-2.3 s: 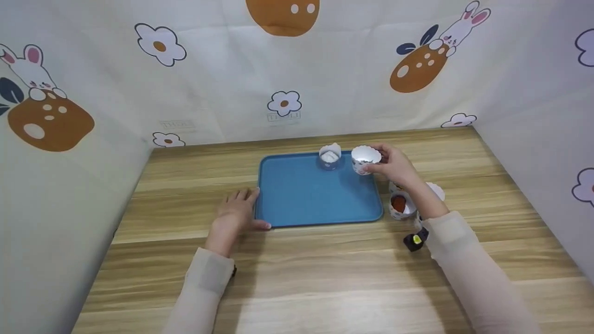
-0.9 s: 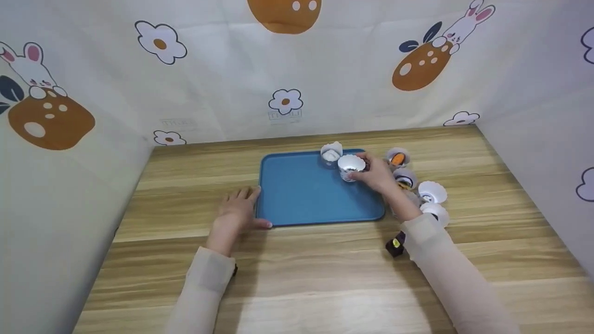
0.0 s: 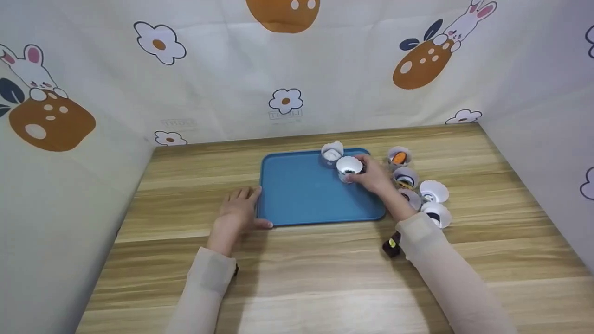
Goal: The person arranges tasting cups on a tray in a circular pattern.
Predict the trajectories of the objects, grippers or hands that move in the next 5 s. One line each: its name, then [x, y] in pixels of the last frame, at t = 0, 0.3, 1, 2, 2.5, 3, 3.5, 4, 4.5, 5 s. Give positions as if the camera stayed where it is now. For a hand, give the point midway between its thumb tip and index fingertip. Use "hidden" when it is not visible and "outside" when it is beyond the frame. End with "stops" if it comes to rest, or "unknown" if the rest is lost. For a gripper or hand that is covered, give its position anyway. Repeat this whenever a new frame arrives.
right hand: [347, 170] [346, 171] [349, 168] [360, 158] [368, 159] [383, 170] [398, 176] [407, 180] [416, 183] [429, 179]

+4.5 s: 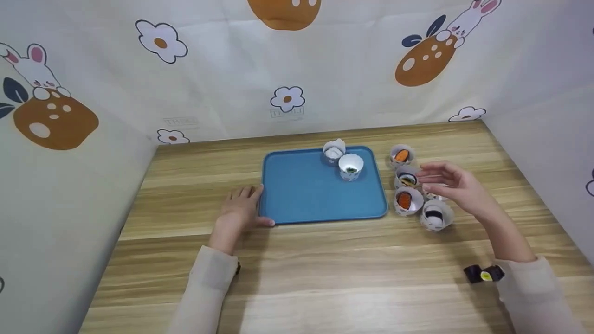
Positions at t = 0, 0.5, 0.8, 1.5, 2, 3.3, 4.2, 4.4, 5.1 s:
white paper cup with pink-centered sushi: [433, 195] [433, 195] [433, 195] [433, 195] [433, 195] [434, 188] [437, 185] [439, 184] [442, 183]
right hand: [418, 181] [432, 177] [437, 176] [441, 182] [440, 189] [431, 192] [436, 190] stops

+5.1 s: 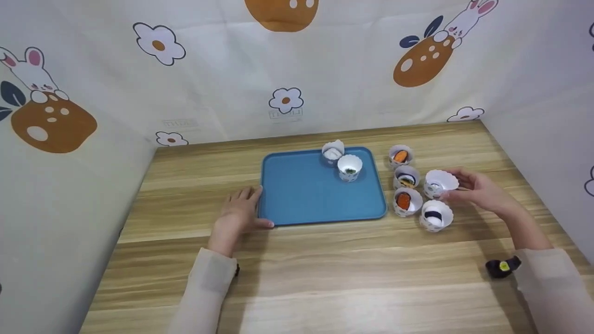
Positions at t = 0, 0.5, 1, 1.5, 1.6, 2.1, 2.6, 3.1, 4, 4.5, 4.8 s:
white paper cup with pink-centered sushi: [441, 184] [440, 184] [438, 182] [437, 182] [435, 182] [428, 182] [421, 180] [412, 179] [398, 180] [391, 183] [386, 183]
right hand: [438, 187] [437, 187] [437, 186] [434, 185] [433, 186] [426, 185] [419, 183] [410, 182] [395, 182] [388, 185] [383, 185]

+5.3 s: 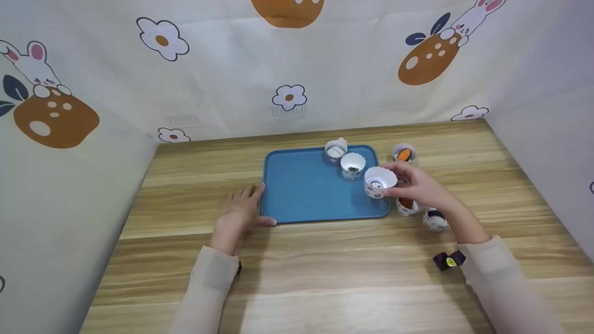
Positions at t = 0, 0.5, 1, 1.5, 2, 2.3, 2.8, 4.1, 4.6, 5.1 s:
white paper cup with pink-centered sushi: [380, 182] [370, 182] [364, 182] stops
right hand: [377, 183] [368, 183] [362, 184] [359, 186] [358, 186] [360, 186] [364, 182] [388, 179] [399, 188] [419, 193]

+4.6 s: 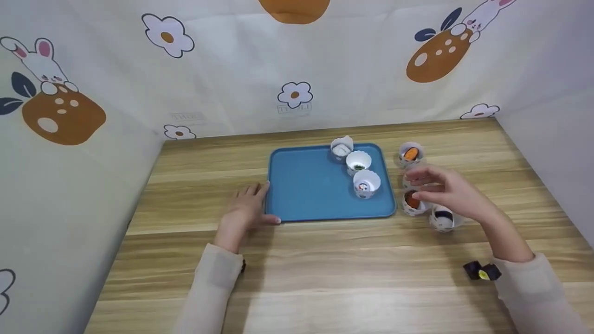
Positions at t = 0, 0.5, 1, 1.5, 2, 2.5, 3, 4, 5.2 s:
right hand: [405, 187] [426, 193] [439, 201] [440, 210] [440, 216] [440, 216] [439, 218] [441, 223] [432, 224]

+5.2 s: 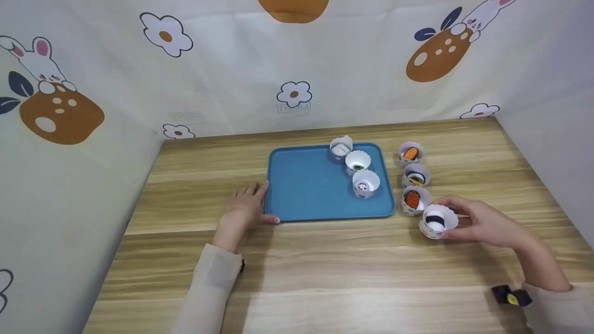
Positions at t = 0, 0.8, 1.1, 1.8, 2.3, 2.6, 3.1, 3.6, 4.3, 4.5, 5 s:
white paper cup with seaweed-banded white sushi: [437, 221] [421, 217] [410, 213] [388, 202] [369, 197] [359, 197] [351, 196] stops
right hand: [431, 224] [414, 220] [405, 216] [383, 206] [363, 199] [352, 198] [344, 198] [343, 203] [345, 199] [347, 200] [357, 196]

